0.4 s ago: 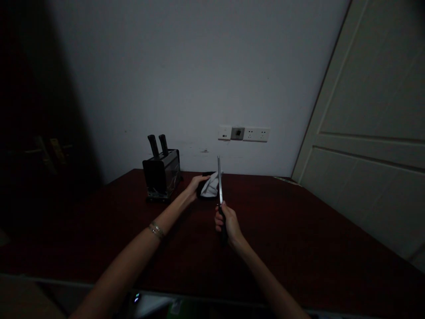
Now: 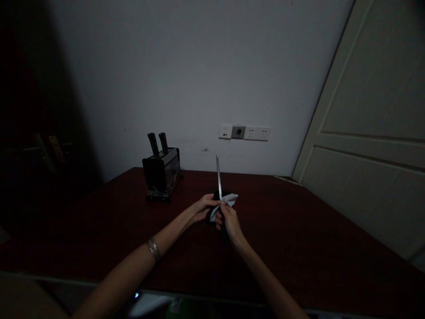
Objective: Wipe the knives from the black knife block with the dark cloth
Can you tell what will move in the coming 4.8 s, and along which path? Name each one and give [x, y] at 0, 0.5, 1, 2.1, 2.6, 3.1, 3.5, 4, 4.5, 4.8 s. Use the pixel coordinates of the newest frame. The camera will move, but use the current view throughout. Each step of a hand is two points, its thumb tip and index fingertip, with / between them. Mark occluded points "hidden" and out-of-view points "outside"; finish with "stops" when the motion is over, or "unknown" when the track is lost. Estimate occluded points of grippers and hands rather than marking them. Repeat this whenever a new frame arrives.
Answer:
dark cloth with pale inner side: [222, 204] [224, 197] [217, 173] [205, 191] [215, 196] [219, 197] [221, 199] [226, 190] [215, 165] [206, 159]
left hand: [222, 204]/[225, 201] [229, 194]/[227, 193] [221, 167]/[220, 168] [203, 183]/[207, 184] [213, 187]/[217, 191] [216, 194]/[221, 189] [223, 200]/[226, 193] [227, 189]/[227, 184] [219, 159]/[217, 159] [208, 155]/[209, 154]

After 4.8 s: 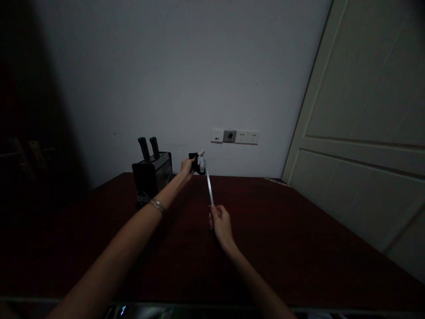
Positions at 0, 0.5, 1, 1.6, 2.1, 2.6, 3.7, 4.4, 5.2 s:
black-handled honing steel: [211, 195] [210, 194] [212, 193] [213, 196] [208, 196] [211, 186] [211, 180] stops
dark cloth with pale inner side: [197, 163] [210, 207] [213, 200] [210, 181] [201, 164] [195, 187] [195, 198] [204, 191] [204, 193]
left hand: [200, 159]/[201, 158] [208, 207]/[214, 201] [217, 201]/[218, 197] [214, 178]/[214, 179] [203, 159]/[203, 159] [195, 182]/[197, 181] [196, 187]/[199, 189] [205, 197]/[210, 187] [205, 196]/[207, 196]
right hand: [212, 205]/[212, 213] [211, 204]/[211, 212] [213, 204]/[213, 213] [214, 204]/[213, 214] [210, 206]/[209, 215] [213, 201]/[211, 204] [213, 196]/[210, 199] [211, 197]/[210, 199] [208, 199]/[207, 198]

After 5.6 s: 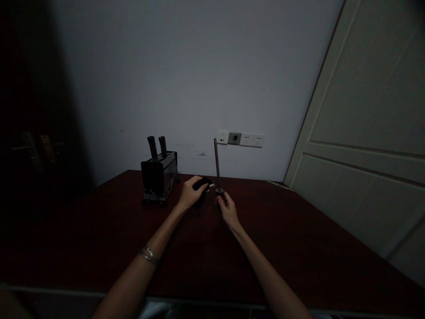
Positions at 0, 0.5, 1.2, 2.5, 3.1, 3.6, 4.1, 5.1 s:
black-handled honing steel: [218, 179] [214, 180] [207, 180] [216, 178] [214, 179] [209, 183] [213, 179] [215, 176]
dark cloth with pale inner side: [203, 189] [212, 195] [204, 197] [207, 194] [210, 198] [208, 199] [208, 195] [201, 193]
left hand: [208, 185]/[208, 183] [217, 193]/[217, 187] [208, 193]/[211, 189] [213, 187]/[214, 189] [217, 196]/[220, 193] [214, 197]/[215, 193] [214, 189]/[216, 189] [201, 174]/[207, 186]
right hand: [218, 197]/[216, 195] [218, 198]/[217, 192] [212, 202]/[210, 198] [222, 196]/[218, 202] [222, 197]/[220, 205] [220, 200]/[216, 207] [217, 201]/[217, 198] [220, 195]/[216, 200]

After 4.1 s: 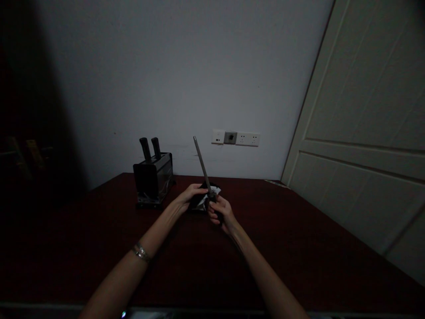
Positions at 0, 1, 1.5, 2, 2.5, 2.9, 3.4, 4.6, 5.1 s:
black-handled honing steel: [207, 181] [210, 178] [207, 179] [207, 180] [208, 179] [207, 180] [206, 181] [211, 175] [213, 173]
dark cloth with pale inner side: [203, 198] [195, 195] [201, 196] [202, 199] [203, 201] [200, 202] [202, 200] [211, 201] [207, 200]
left hand: [209, 191]/[211, 191] [195, 176]/[201, 188] [208, 186]/[211, 185] [209, 193]/[213, 189] [210, 194]/[213, 190] [208, 196]/[212, 192] [209, 196]/[214, 191] [215, 191]/[216, 186] [211, 190]/[216, 188]
right hand: [211, 203]/[212, 200] [215, 197]/[211, 202] [214, 199]/[211, 205] [215, 200]/[212, 205] [216, 200]/[214, 207] [215, 201]/[210, 207] [215, 202]/[209, 208] [216, 198]/[216, 191] [215, 198]/[214, 192]

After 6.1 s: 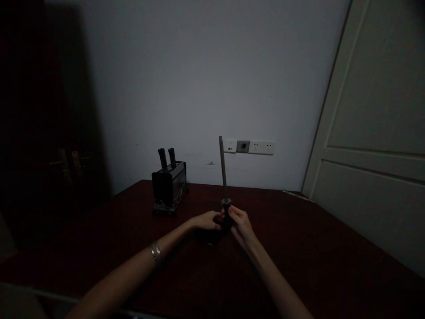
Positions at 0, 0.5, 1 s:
black-handled honing steel: [224, 184] [220, 178] [211, 164]
left hand: [220, 229]/[224, 225] [204, 215]/[210, 213] [204, 213]/[218, 213]
right hand: [228, 208]/[224, 211] [222, 201]/[218, 202] [210, 183]/[206, 186]

